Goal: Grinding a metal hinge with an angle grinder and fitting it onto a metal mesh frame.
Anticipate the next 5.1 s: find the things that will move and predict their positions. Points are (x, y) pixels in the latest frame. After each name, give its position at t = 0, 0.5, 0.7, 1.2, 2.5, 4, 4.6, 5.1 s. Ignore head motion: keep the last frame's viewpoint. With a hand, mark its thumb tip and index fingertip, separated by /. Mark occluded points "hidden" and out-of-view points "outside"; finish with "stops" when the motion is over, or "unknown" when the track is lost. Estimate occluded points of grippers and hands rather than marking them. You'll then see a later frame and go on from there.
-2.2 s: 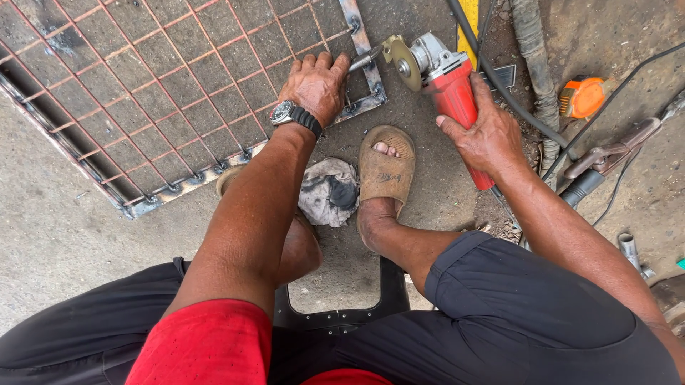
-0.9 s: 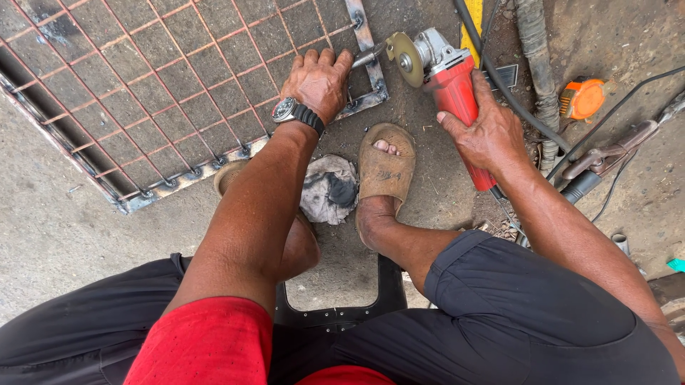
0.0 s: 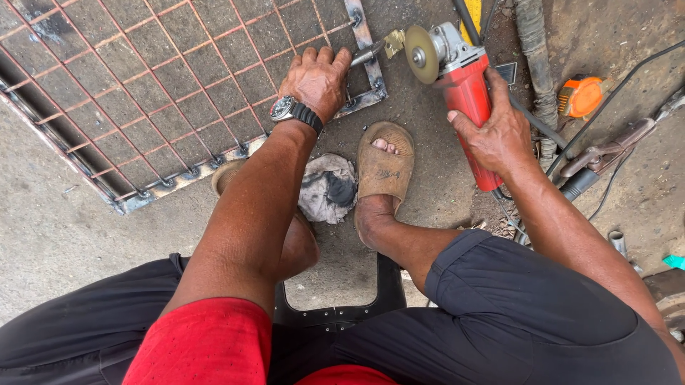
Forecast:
red angle grinder: (468, 93) (457, 93) (457, 92) (455, 86) (455, 78) (452, 70) stops
right hand: (455, 118)/(491, 68) (448, 119)/(481, 71) (449, 117)/(482, 68) (448, 114)/(482, 64) (448, 104)/(482, 52) (446, 96)/(479, 42) stops

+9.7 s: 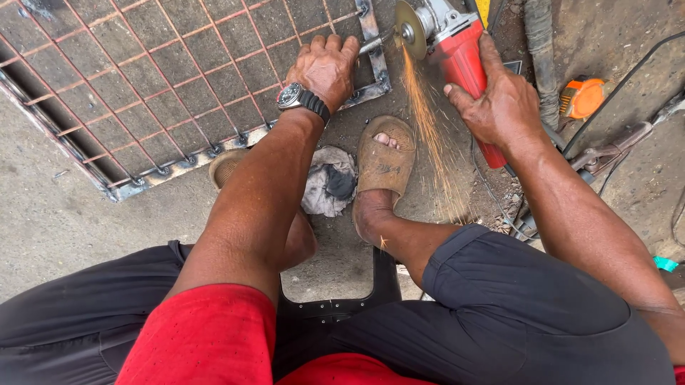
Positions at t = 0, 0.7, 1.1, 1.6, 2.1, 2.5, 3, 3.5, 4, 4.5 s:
red angle grinder: (462, 61) (468, 75) (465, 64) (465, 65) (467, 72) (464, 74) (463, 71) (462, 61) stops
right hand: (455, 89)/(490, 33) (461, 104)/(496, 50) (458, 91)/(492, 35) (458, 92)/(493, 36) (458, 98)/(491, 45) (457, 99)/(491, 47) (454, 96)/(490, 44) (455, 90)/(489, 33) stops

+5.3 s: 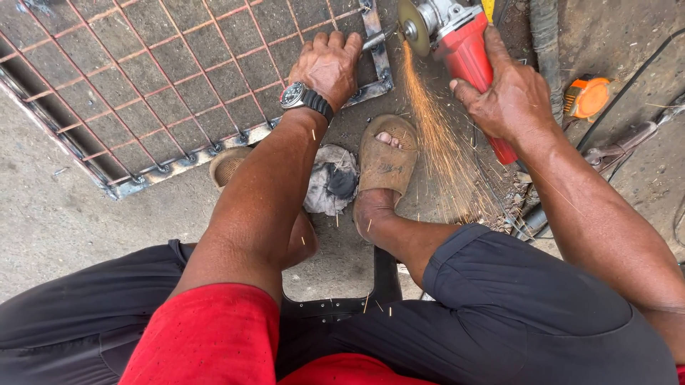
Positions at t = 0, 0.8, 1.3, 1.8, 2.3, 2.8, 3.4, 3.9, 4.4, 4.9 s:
red angle grinder: (468, 56) (514, 84) (503, 99) (488, 109) (478, 122) (470, 127) (477, 127) stops
steel locking pliers: (368, 43) (345, 24) (345, 24) (345, 24) (354, 16) (350, 44) (347, 69) (344, 153) (374, 146) (375, 144)
left hand: (343, 57)/(347, 48) (387, 73)/(377, 53) (482, 192)/(482, 150) (456, 174)/(447, 142) (358, 45)/(338, 30) (364, 71)/(351, 68) (390, 173)/(362, 116) (358, 208)/(337, 202) (387, 187)/(370, 184) (380, 173)/(375, 166)
right hand: (462, 86)/(495, 25) (513, 84)/(524, 57) (507, 99)/(505, 84) (491, 107)/(490, 97) (485, 121)/(478, 112) (464, 142)/(489, 123) outside (389, 250)/(381, 246) (401, 197)/(398, 202) (393, 175)/(395, 181)

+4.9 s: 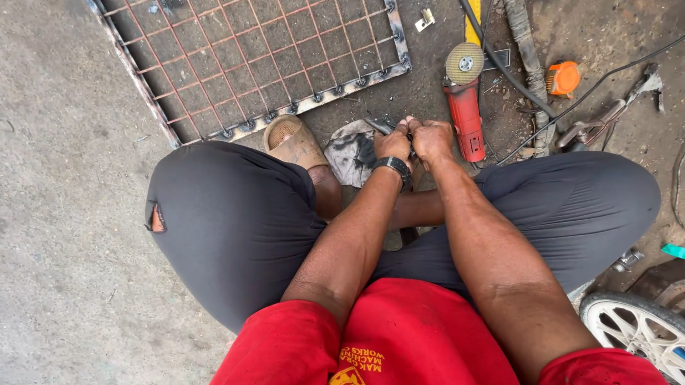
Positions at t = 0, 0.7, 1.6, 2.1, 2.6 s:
steel locking pliers: (390, 129) (384, 134) (378, 135) (378, 140) (400, 139)
left hand: (400, 125)/(394, 128) (395, 126)/(390, 135) (401, 141)/(390, 149) (397, 149)/(387, 155) (411, 149)/(401, 153)
right hand: (410, 125)/(411, 134) (404, 128)/(413, 141) (408, 172)/(407, 168) (407, 175)/(406, 175) (423, 134)/(425, 137)

